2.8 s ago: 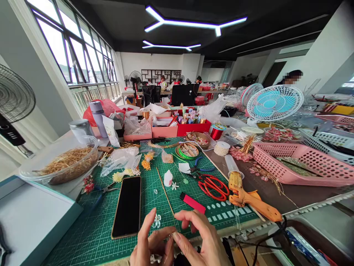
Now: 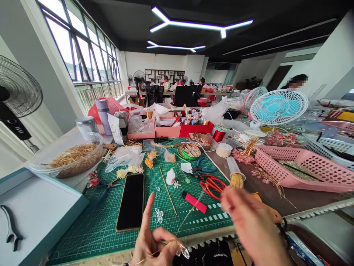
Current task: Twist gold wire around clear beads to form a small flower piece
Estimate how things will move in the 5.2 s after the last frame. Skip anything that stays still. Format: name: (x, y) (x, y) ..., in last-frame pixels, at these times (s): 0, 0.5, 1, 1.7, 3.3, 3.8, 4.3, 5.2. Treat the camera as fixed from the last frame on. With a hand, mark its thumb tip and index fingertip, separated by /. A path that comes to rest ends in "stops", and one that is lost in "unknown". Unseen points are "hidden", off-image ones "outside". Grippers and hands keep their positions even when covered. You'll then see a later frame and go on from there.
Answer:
gold wire and clear bead flower piece: (182, 249) (180, 241) (179, 238) (175, 237) (192, 265) outside (178, 249) (182, 236)
left hand: (175, 235)/(148, 200) (172, 228)/(146, 198) (172, 226)/(145, 197) (169, 235)/(147, 204) (187, 252)/(158, 204) (189, 246)/(160, 205) (176, 236)/(180, 220) (190, 232)/(179, 238)
right hand: (229, 191)/(224, 193) (187, 232)/(192, 244) unknown

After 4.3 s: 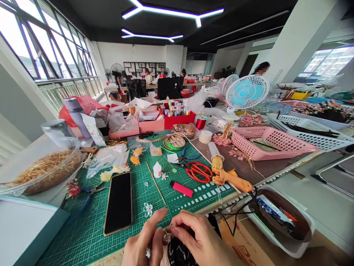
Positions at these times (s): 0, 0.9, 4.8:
gold wire and clear bead flower piece: (167, 237) (170, 225) hidden
left hand: (165, 226)/(167, 211) (176, 220)/(167, 227) unknown
right hand: (171, 224)/(171, 235) (172, 223)/(169, 227) unknown

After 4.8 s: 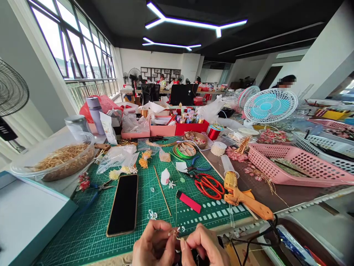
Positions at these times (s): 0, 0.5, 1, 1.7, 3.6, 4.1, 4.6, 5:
gold wire and clear bead flower piece: hidden hidden (187, 249) outside hidden (183, 262) stops

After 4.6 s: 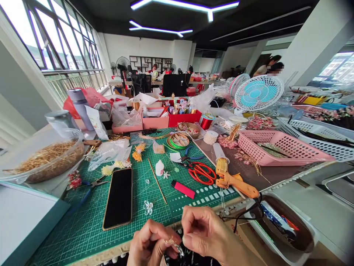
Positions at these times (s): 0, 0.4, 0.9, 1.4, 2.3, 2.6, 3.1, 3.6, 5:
gold wire and clear bead flower piece: (176, 247) (177, 246) (179, 248) (180, 249) (182, 252) (183, 254) (185, 259) (182, 245) (184, 240)
left hand: (174, 235)/(169, 243) (173, 238)/(170, 244) (173, 238)/(171, 244) (174, 240)/(173, 244) (175, 242)/(177, 247) (175, 243)/(178, 248) (175, 248)/(179, 254) (178, 237)/(176, 234) (181, 233)/(181, 238)
right hand: (183, 239)/(188, 240) (185, 232)/(190, 230) (188, 233)/(192, 231) (190, 235)/(193, 231) (190, 231)/(192, 226) (192, 235)/(193, 229) (189, 236)/(188, 229) (187, 238)/(188, 229) (186, 231)/(186, 231)

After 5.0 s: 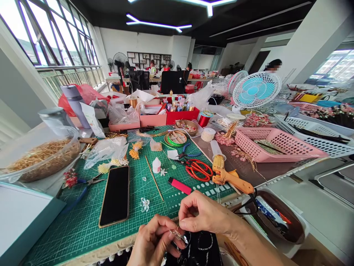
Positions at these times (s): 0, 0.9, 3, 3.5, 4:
gold wire and clear bead flower piece: (179, 236) (170, 213) (164, 202) (174, 209) (176, 213)
left hand: (176, 229)/(176, 234) (172, 212)/(167, 215) (171, 205)/(163, 209) (174, 214)/(171, 212) (174, 230)/(169, 226)
right hand: (182, 227)/(182, 227) (185, 218)/(183, 223) unknown

